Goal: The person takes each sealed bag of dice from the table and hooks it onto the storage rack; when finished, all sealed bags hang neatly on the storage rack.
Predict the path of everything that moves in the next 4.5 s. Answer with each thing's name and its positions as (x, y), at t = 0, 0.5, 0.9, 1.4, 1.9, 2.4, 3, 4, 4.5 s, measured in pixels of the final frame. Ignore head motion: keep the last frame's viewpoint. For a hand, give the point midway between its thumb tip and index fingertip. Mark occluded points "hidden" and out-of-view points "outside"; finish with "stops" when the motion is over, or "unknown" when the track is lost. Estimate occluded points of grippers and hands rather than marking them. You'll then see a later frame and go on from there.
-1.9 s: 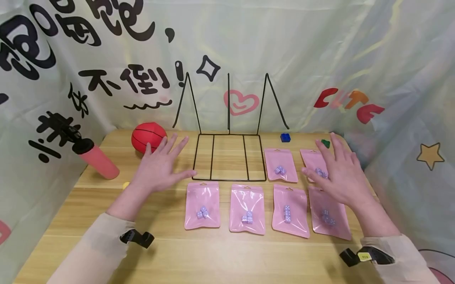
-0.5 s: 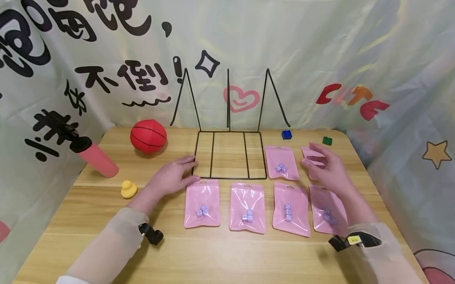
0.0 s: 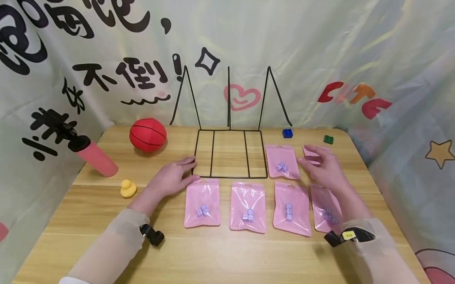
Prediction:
pink sealed bag of dice: (282, 162) (282, 162) (282, 162) (282, 161) (282, 161) (285, 160) (289, 152) (289, 149) (286, 142)
right hand: (306, 153) (300, 158) (300, 160) (299, 162) (301, 162) (305, 163) (309, 157) (310, 155) (306, 147)

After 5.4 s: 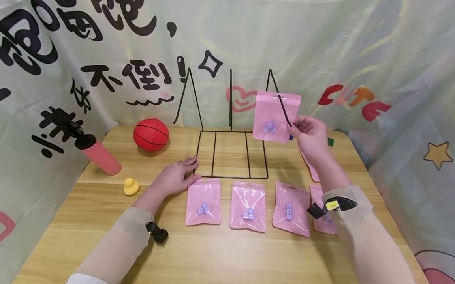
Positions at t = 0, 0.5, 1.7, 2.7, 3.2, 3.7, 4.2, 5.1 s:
pink sealed bag of dice: (312, 168) (312, 168) (312, 168) (319, 164) (320, 162) (320, 161) (321, 156) (307, 155)
right hand: (292, 125) (293, 118) (326, 149) (339, 167) (338, 165) (339, 164) (339, 160) (325, 161)

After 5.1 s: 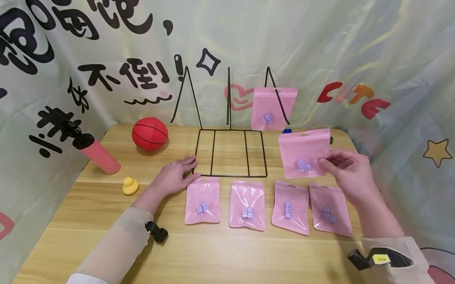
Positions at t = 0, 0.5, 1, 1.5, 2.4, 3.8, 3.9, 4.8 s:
pink sealed bag of dice: (304, 154) (297, 151) (288, 145) (282, 138) (279, 128) (278, 124) stops
right hand: (324, 159) (316, 157) (307, 152) (301, 145) (295, 136) (322, 161) (325, 165) (343, 189)

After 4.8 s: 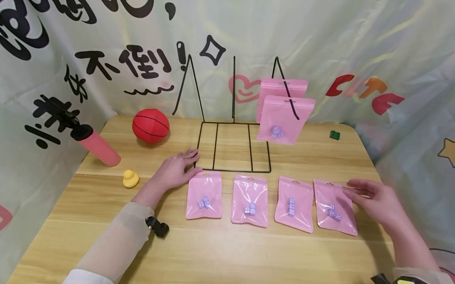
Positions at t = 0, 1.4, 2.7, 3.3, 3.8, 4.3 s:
pink sealed bag of dice: (335, 207) (336, 201) (288, 159) (252, 151) (236, 142) (233, 137)
right hand: (350, 187) (356, 195) (310, 160) (275, 152) (259, 144) (255, 137)

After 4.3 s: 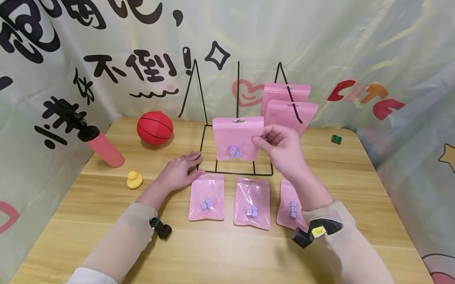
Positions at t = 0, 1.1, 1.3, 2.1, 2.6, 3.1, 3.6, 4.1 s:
pink sealed bag of dice: (237, 139) (238, 115) (237, 113) stops
right hand: (258, 140) (255, 117) (256, 114) (263, 123) (280, 141) (295, 167) (311, 179) (322, 190)

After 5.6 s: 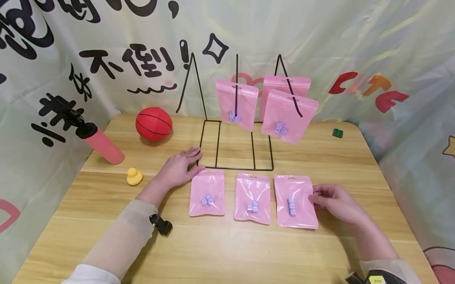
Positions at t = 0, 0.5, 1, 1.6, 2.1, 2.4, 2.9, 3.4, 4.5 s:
pink sealed bag of dice: (296, 202) (299, 193) (303, 180) (288, 160) (257, 153) (243, 146) (236, 137) (236, 132) (236, 123)
right hand: (312, 196) (317, 189) (322, 181) (307, 161) (279, 153) (266, 147) (258, 139) (258, 133) (257, 124)

